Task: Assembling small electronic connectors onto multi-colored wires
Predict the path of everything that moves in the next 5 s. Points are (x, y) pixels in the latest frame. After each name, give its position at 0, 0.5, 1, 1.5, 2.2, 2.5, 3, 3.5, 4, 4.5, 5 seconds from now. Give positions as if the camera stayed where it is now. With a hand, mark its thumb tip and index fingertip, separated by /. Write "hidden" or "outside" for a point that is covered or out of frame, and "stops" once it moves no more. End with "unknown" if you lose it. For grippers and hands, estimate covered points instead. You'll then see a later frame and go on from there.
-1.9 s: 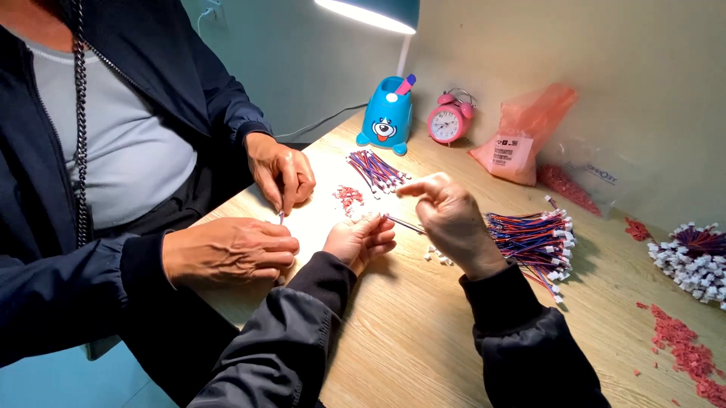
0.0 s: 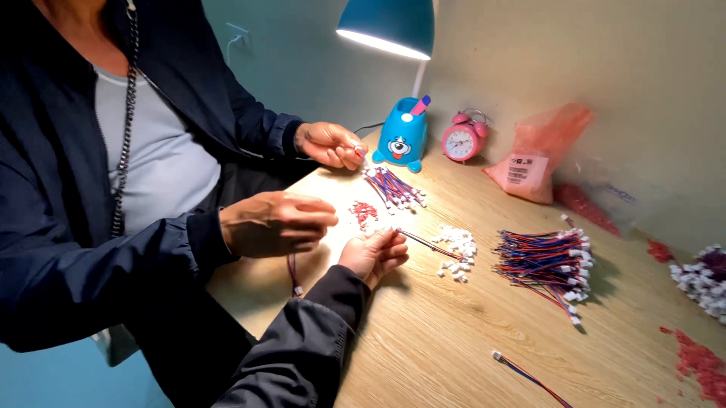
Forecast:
red and blue wire with white connector: (429, 244) (407, 236) (402, 238) (423, 243) (436, 251) (434, 250) (429, 258) (494, 298) (551, 316) (540, 296) (536, 296)
left hand: (392, 228)/(398, 234) (396, 230)/(399, 235) (403, 233)/(406, 239) (398, 236)/(403, 240) (399, 235)/(404, 238) (399, 237)/(405, 240) (419, 247)/(418, 254) (489, 290)/(487, 298) (538, 314)/(537, 322) (535, 293)/(533, 296) (529, 292)/(524, 293)

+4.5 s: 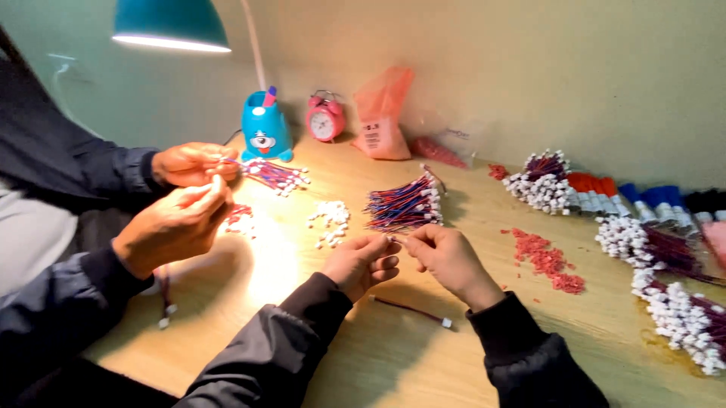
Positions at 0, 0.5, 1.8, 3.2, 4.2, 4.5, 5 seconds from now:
red and blue wire with white connector: (394, 238) (395, 239) (387, 239) (347, 213) (360, 219) (367, 225) (381, 236)
left hand: (389, 237)/(393, 241) (389, 239)/(390, 241) (382, 234)/(383, 240) (344, 212)/(351, 218) (353, 220)/(360, 227) (361, 223)/(366, 231) (378, 234)/(382, 243)
right hand: (405, 244)/(404, 244) (402, 244)/(400, 248) (388, 241)/(389, 240) (347, 210)/(353, 211) (367, 217)/(371, 223) (373, 225)/(378, 232) (388, 236)/(394, 242)

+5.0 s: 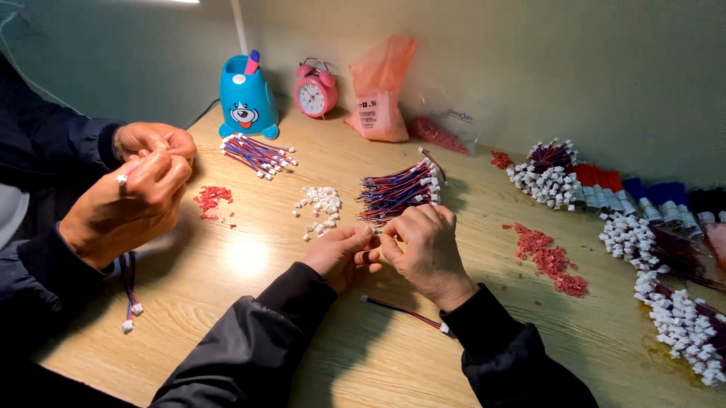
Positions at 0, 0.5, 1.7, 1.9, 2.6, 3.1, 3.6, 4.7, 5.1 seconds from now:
red and blue wire with white connector: (377, 232) (383, 233) (373, 238) (374, 241) (398, 238) (405, 234) (411, 271) (407, 296) (407, 296)
red and blue wire with white connector: hidden hidden hidden hidden hidden hidden hidden (436, 218) (371, 217)
left hand: (373, 228)/(377, 238) (376, 231)/(379, 240) (379, 227)/(378, 237) (382, 228)/(386, 243) (375, 229)/(377, 234) (373, 230)/(375, 236) (375, 270)/(370, 275) (391, 243)/(393, 222) (384, 220)/(385, 223)
right hand: (385, 234)/(392, 242) (387, 237)/(395, 242) (394, 225)/(400, 234) (396, 230)/(398, 236) (422, 223)/(416, 237) (435, 233)/(434, 240) (442, 244)/(443, 243) (466, 212)/(464, 218) (410, 223)/(399, 231)

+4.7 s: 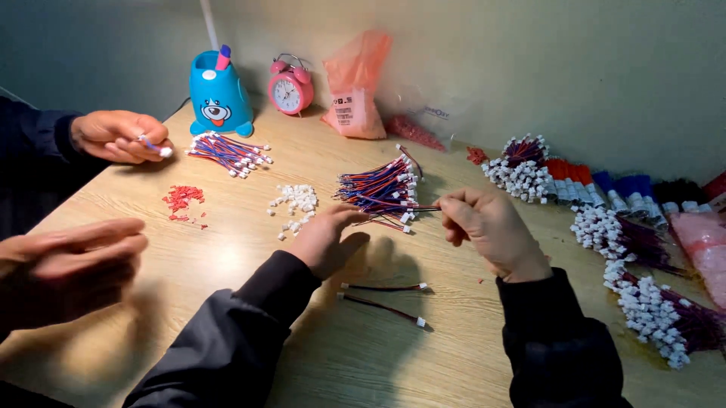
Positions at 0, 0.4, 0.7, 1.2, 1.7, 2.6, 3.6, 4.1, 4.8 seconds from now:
red and blue wire with white connector: (411, 210) (346, 211) (345, 215) (351, 223) (384, 221) (399, 220) (382, 247) (385, 238) (371, 232)
left hand: (368, 237)/(370, 217) (359, 213)/(361, 217) (357, 212)/(359, 219) (363, 219)/(364, 229) (383, 231)/(380, 231) (391, 242)/(387, 248) (375, 248)/(377, 243) (366, 238)/(365, 240) (365, 229)/(364, 225)
right hand: (440, 203)/(438, 209) (385, 215)/(375, 224) (417, 192)/(402, 202) (369, 233)/(371, 244) (392, 210)/(398, 221) (405, 198)/(404, 203) (390, 249)/(391, 256) (406, 230)/(411, 243) (380, 233)/(383, 240)

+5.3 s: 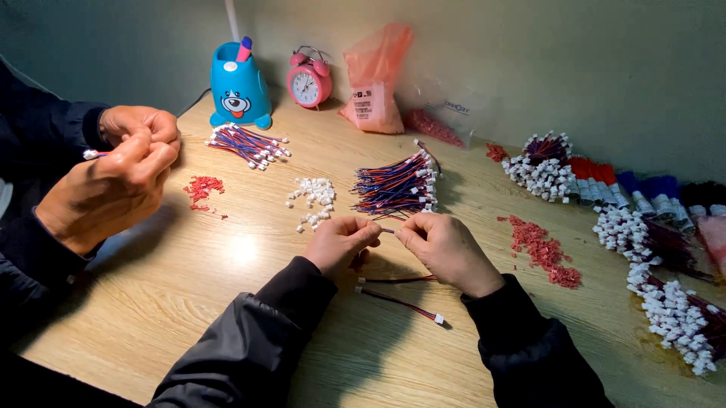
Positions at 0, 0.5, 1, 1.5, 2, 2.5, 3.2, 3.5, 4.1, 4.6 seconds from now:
red and blue wire with white connector: (388, 231) (384, 227) (388, 226) (386, 225) (392, 231) (381, 248) (391, 240) (390, 245) (388, 240) (385, 239)
left hand: (381, 229)/(377, 231) (375, 222)/(375, 229) (378, 222)/(376, 224) (374, 222)/(376, 225) (364, 215)/(365, 213) (302, 229)/(299, 227) (384, 244)/(383, 240) (383, 243)/(380, 245) (380, 241)/(380, 240) (373, 240)/(376, 233)
right hand: (400, 231)/(401, 237) (399, 229)/(396, 232) (401, 229)/(400, 231) (396, 227)/(396, 220) (398, 235)/(398, 236) (391, 252)/(387, 253) (395, 243)/(397, 246) (392, 250)/(394, 252) (394, 242)/(398, 248) (394, 244)/(396, 250)

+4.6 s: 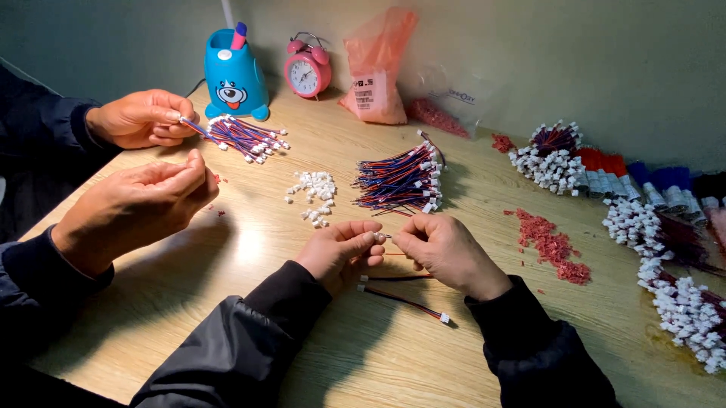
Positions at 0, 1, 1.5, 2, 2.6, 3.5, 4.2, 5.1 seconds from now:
left hand: (377, 237)/(380, 229) (379, 233)/(379, 233) (377, 232)/(379, 230) (380, 236)/(382, 230) (381, 237)/(379, 239) (381, 239)/(382, 244) (378, 236)/(378, 237) (381, 236)/(382, 238)

